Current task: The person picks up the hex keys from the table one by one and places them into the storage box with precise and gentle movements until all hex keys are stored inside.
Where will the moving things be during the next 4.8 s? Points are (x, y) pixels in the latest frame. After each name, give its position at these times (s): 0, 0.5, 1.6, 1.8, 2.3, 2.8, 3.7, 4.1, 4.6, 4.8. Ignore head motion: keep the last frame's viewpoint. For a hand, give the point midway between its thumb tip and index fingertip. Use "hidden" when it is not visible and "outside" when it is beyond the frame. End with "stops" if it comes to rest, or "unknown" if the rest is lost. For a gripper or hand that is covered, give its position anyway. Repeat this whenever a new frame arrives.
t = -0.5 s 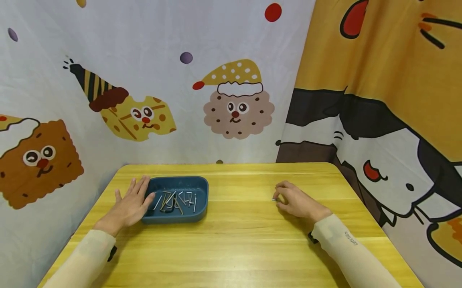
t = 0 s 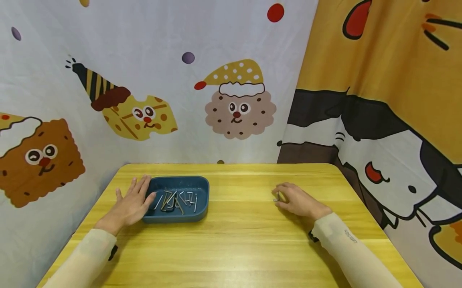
small silver hex key: (277, 198) (277, 199) (276, 198) (276, 199) (272, 200) (262, 199) (235, 195) (221, 193) (202, 194) (196, 194)
right hand: (275, 199) (275, 200) (273, 202) (273, 202) (270, 202) (260, 201) (232, 197) (217, 195) (198, 197) (192, 197)

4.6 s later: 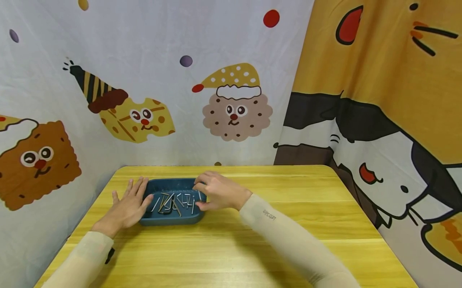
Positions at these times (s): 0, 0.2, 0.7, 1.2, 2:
small silver hex key: (199, 195) (194, 196) (183, 195) (177, 196) hidden
right hand: (195, 199) (190, 198) (178, 197) (173, 198) unknown

